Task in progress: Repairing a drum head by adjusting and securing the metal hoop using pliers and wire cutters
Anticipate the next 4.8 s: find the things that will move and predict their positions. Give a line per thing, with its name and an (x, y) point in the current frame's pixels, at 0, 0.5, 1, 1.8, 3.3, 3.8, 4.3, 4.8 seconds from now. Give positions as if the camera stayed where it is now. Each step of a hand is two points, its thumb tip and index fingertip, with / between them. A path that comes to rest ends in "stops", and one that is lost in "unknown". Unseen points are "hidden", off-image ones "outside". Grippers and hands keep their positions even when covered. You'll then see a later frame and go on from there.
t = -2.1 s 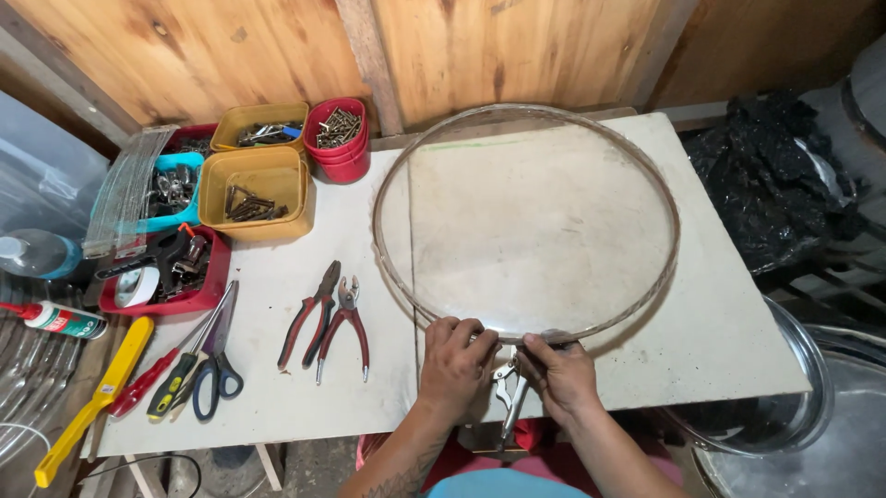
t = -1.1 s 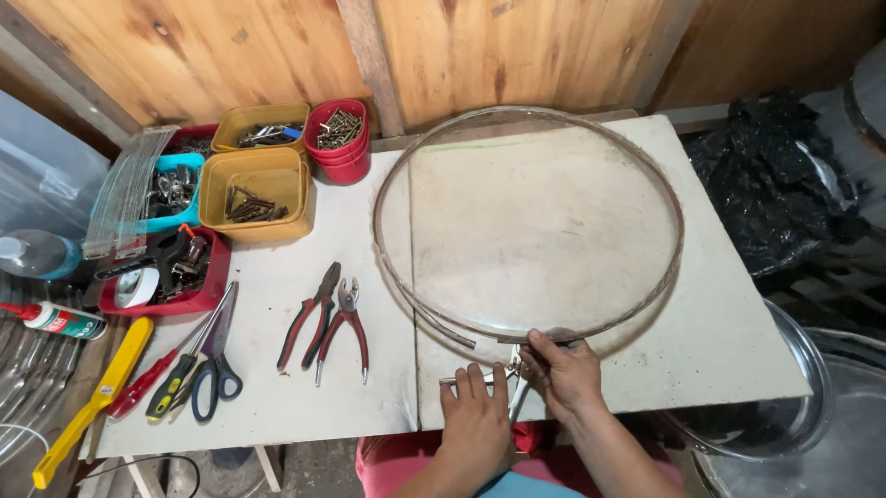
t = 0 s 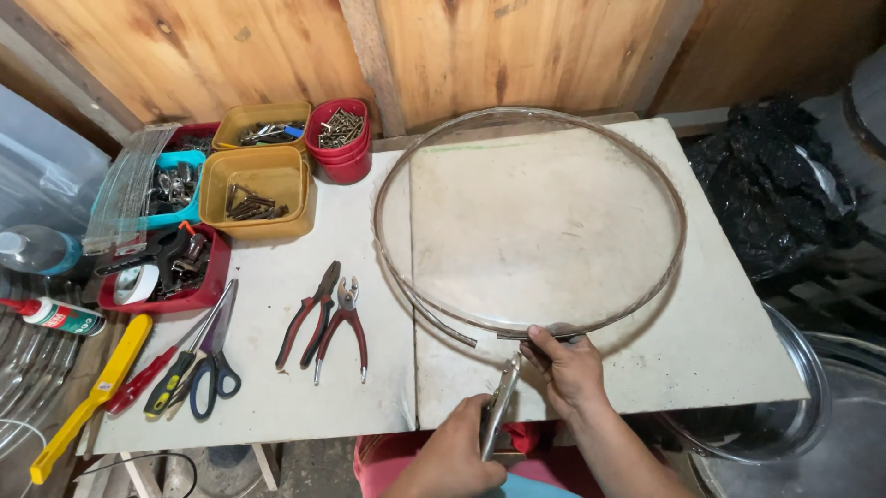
silver locking pliers: (498, 404) (492, 395) (497, 388) (507, 376) (416, 360) (408, 367) stops
left hand: (499, 468)/(495, 399) (512, 450)/(500, 392) (522, 446)/(511, 392) (512, 427)/(510, 356) (428, 378)/(412, 343) (507, 330)/(498, 331) (501, 324)/(498, 329) (499, 326)/(494, 328)
right hand: (534, 328)/(547, 332) (529, 331)/(549, 332) (535, 326)/(558, 326) (539, 319)/(557, 322) (539, 324)/(554, 331) (535, 327)/(551, 333) (518, 334)/(527, 332) (522, 331)/(526, 336)

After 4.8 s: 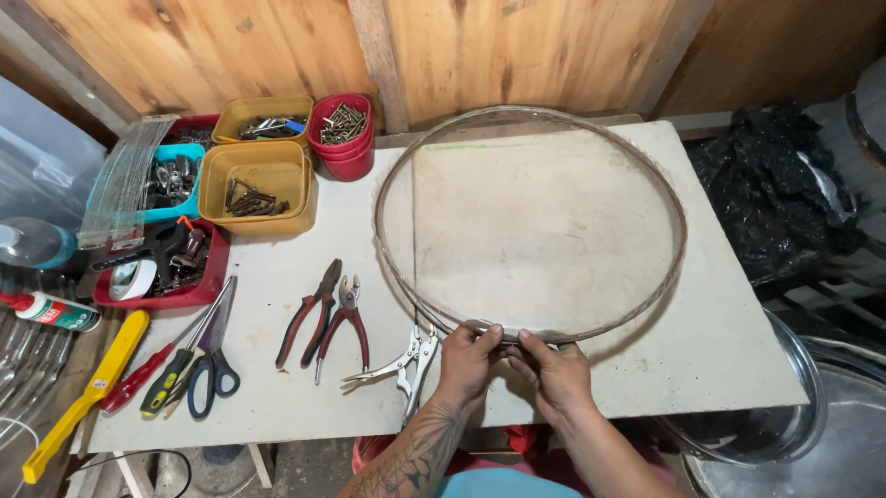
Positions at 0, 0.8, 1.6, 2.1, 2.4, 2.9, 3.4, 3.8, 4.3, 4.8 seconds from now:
silver locking pliers: (408, 369) (408, 369) (411, 365) (403, 377) (405, 382) (490, 392) (500, 398) (504, 395) (503, 385) (502, 384)
left hand: (499, 328)/(495, 329) (497, 331)/(490, 330) (433, 423)/(379, 351) (401, 441)/(369, 371) (414, 448)/(422, 411) (496, 460)/(499, 427) (509, 466)/(500, 389) (511, 462)/(501, 380) (515, 449)/(509, 372) (506, 449)/(525, 402)

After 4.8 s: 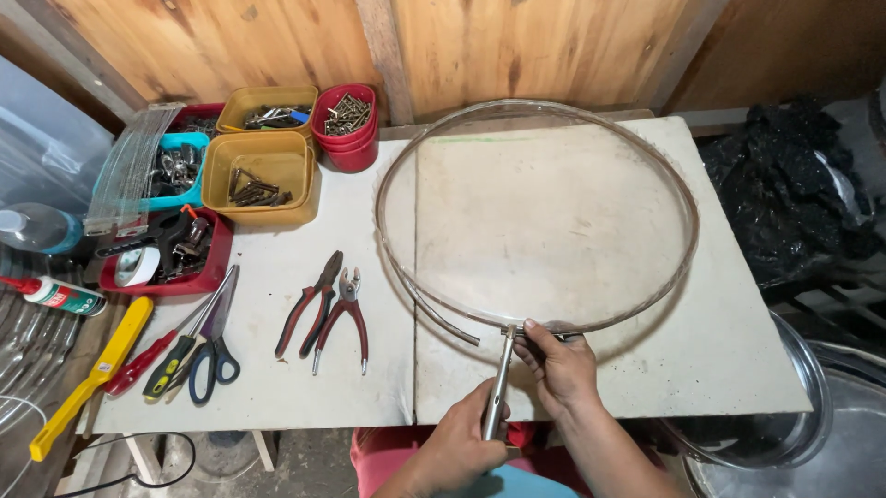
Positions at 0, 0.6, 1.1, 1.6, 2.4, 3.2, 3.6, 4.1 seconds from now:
silver locking pliers: (498, 383) (498, 384) (476, 378) (432, 371) (406, 349) stops
left hand: (500, 449)/(521, 402) (513, 446)/(513, 408) (465, 439)/(492, 408) (432, 396)/(431, 409) (361, 389)/(356, 379) (459, 354)/(460, 346) (496, 327)/(495, 332) (494, 330)/(492, 338)
right hand: (528, 322)/(533, 329) (525, 329)/(543, 337) (524, 327)/(541, 334) (534, 320)/(554, 328) (533, 318)/(541, 323) (530, 322)/(543, 326) (527, 333)/(541, 337) (525, 336)/(533, 343)

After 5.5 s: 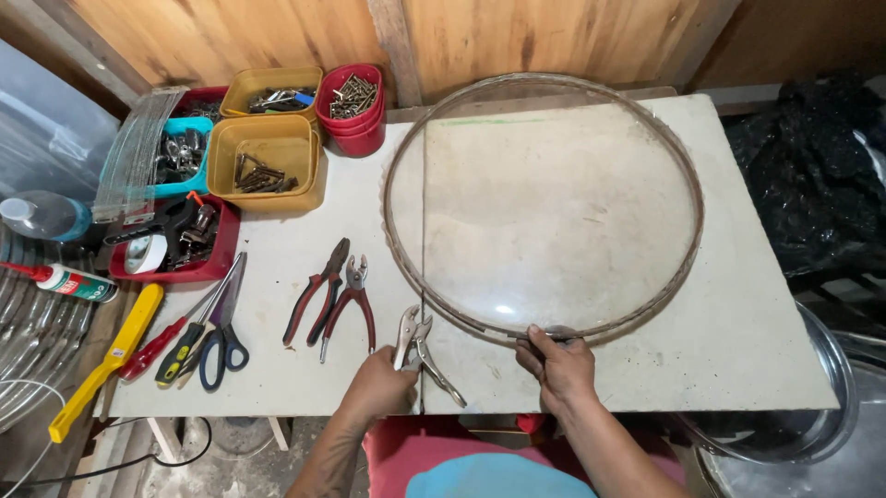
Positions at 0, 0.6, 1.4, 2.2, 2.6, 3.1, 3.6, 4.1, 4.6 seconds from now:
silver locking pliers: (415, 351) (384, 382) (487, 385) (490, 380) (491, 379) (477, 373) (439, 355) (417, 356) (417, 356)
left hand: (409, 373)/(407, 371) (348, 412)/(399, 368) (491, 454)/(490, 352) (494, 450)/(499, 349) (493, 447)/(499, 351) (487, 443)/(485, 348) (452, 386)/(440, 340) (511, 310)/(508, 317) (504, 309)/(495, 310)
right hand: (532, 326)/(546, 334) (529, 324)/(540, 329) (529, 318)/(534, 326) (526, 322)/(544, 329) (529, 318)/(532, 325) (536, 314)/(552, 325) (533, 313)/(548, 319) (531, 315)/(533, 318) (529, 315)/(544, 318)

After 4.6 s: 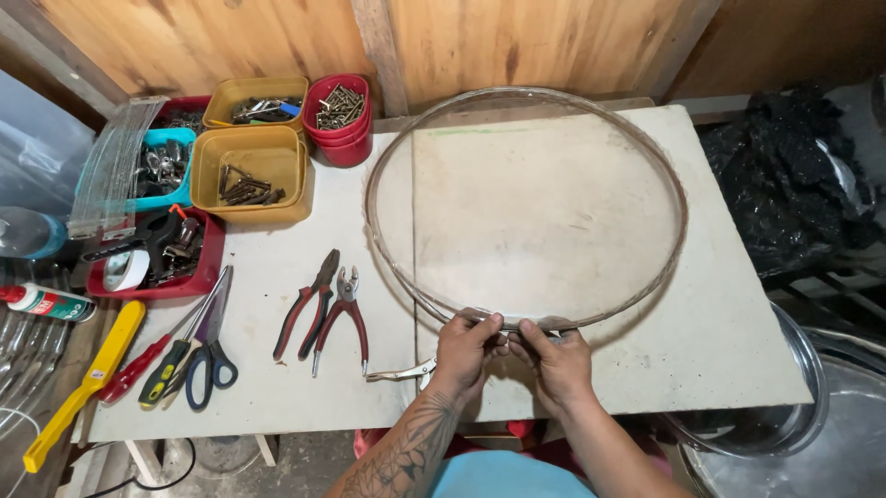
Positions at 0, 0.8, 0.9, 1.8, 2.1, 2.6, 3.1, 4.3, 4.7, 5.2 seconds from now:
silver locking pliers: (417, 371) (417, 371) (431, 369) (493, 406) (506, 390) (503, 380) (506, 383) (497, 384) (488, 393) (495, 392)
left hand: (499, 317)/(491, 318) (462, 442)/(419, 343) (422, 449)/(400, 361) (492, 469)/(493, 394) (516, 448)/(498, 373) (494, 447)/(507, 387) (496, 444)/(506, 413) (489, 449)/(500, 411) (477, 463)/(480, 381) (489, 457)/(490, 372)
right hand: (524, 322)/(538, 325) (521, 320)/(526, 326) (520, 320)/(524, 326) (518, 317)/(526, 323) (519, 315)/(526, 320) (518, 317)/(524, 323) (518, 319)/(520, 324) (507, 326)/(501, 337) stops

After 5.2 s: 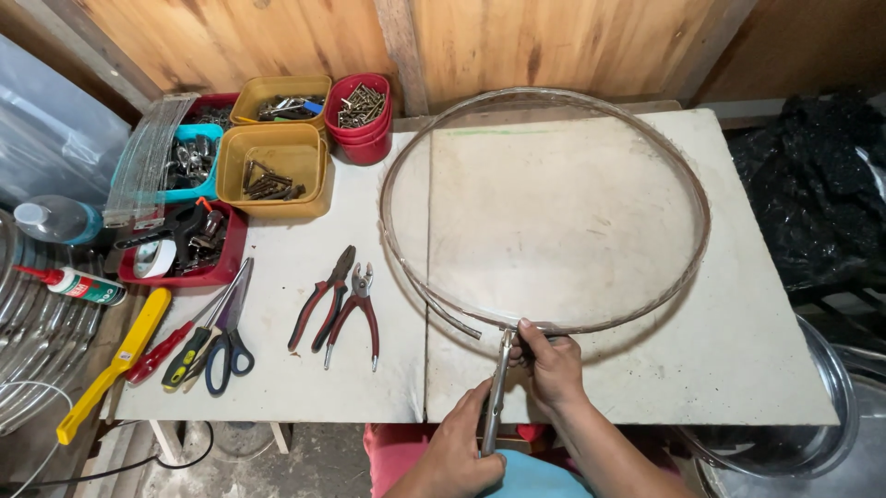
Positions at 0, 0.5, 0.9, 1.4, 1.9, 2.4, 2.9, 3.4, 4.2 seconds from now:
left hand: (494, 456)/(499, 372) (495, 456)/(498, 373) (500, 455)/(504, 370) (500, 446)/(516, 378) (505, 443)/(524, 390) (507, 442)/(522, 386) (499, 445)/(518, 381) (501, 447)/(524, 381) (506, 444)/(518, 417)

